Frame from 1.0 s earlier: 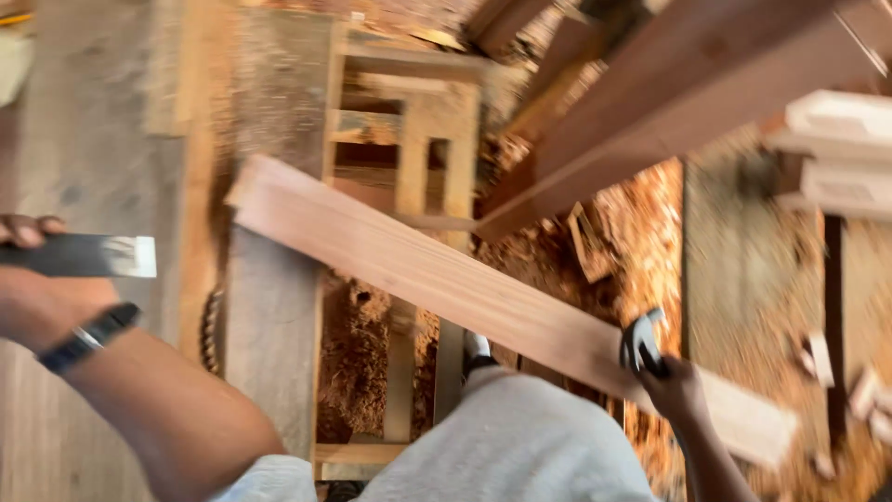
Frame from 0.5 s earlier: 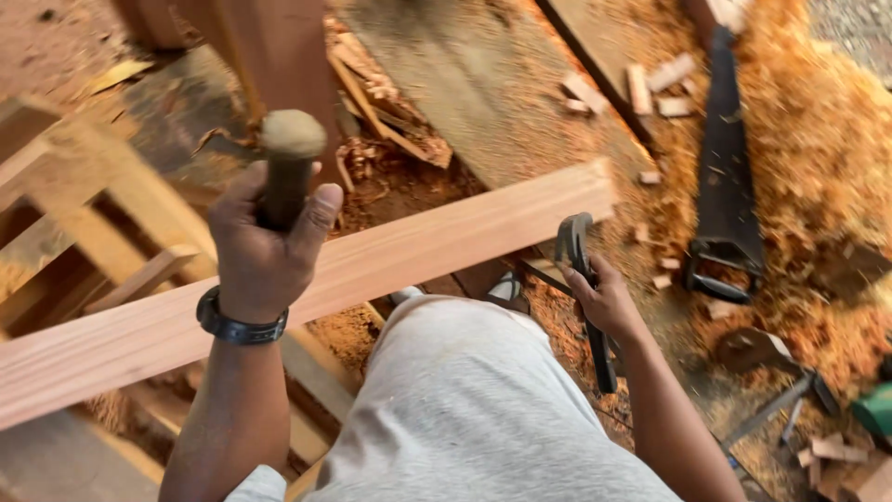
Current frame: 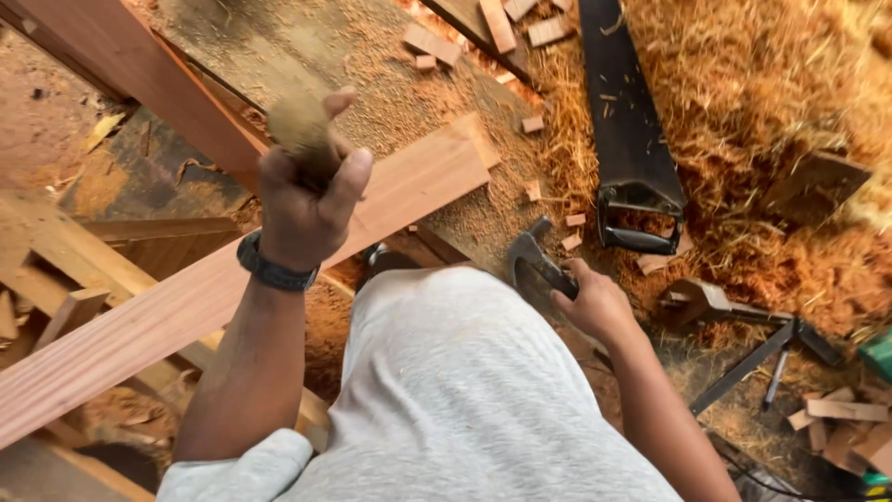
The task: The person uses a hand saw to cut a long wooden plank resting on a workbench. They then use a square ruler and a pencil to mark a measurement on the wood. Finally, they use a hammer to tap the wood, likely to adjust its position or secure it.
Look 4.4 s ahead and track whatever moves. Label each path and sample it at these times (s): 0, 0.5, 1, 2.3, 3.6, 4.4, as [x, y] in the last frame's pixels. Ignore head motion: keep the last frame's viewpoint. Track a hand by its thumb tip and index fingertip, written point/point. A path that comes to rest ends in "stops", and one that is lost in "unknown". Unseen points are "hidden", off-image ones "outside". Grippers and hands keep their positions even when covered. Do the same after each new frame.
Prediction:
long pinkish wooden plank with tenon: [223, 290] [223, 290] [223, 290] [256, 279] [273, 267] [265, 247]
wide chisel with wooden handle: [309, 142] [450, 64] [464, 23] [537, 212] [531, 211] [568, 154]
claw hammer with black handle: [555, 279] [616, 205] [589, 197] [581, 132] stops
left hand: [364, 156]/[352, 152] [508, 70]/[506, 63] [503, 43]/outside [384, 246]/[381, 161] [384, 240]/[380, 157] [377, 224]/[365, 142]
right hand: [553, 301]/[562, 275] [585, 259]/[594, 218] [568, 259]/[584, 215] [553, 264]/[550, 216] [549, 256]/[544, 213] [572, 209]/[581, 167]

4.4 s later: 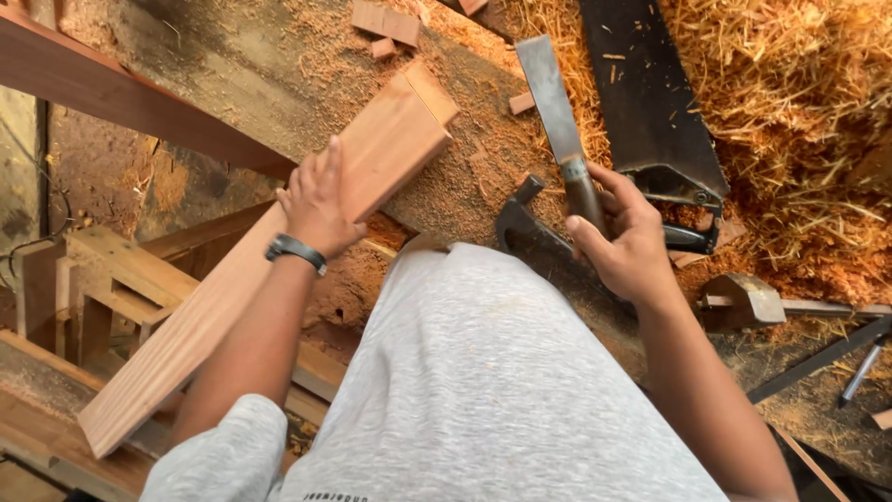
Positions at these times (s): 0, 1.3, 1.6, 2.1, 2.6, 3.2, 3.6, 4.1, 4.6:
long pinkish wooden plank with tenon: [254, 268] [370, 209] stops
wide chisel with wooden handle: [569, 153] [377, 60] [372, 111] [384, 68] [375, 83] [383, 96] [388, 105] [394, 116] hidden
claw hammer with black handle: [555, 251] [617, 105] [438, 68] [580, 60] [516, 128] [521, 166] [573, 147] [552, 160] [527, 196]
left hand: [363, 233]/[335, 144] [444, 68]/[441, 81] [435, 87]/[420, 102] [451, 79]/[447, 78] [430, 102]/[434, 102] [466, 132]/[453, 148] [432, 118]/[439, 128] [439, 136]/[451, 104] [497, 144]/[452, 163]
right hand: [572, 225]/[586, 167] [606, 194]/[647, 105] [508, 158]/[500, 54] [571, 172]/[600, 67] [534, 199]/[522, 112] [545, 224]/[522, 151] [576, 222]/[584, 128] [561, 220]/[557, 138] [552, 244]/[534, 177]

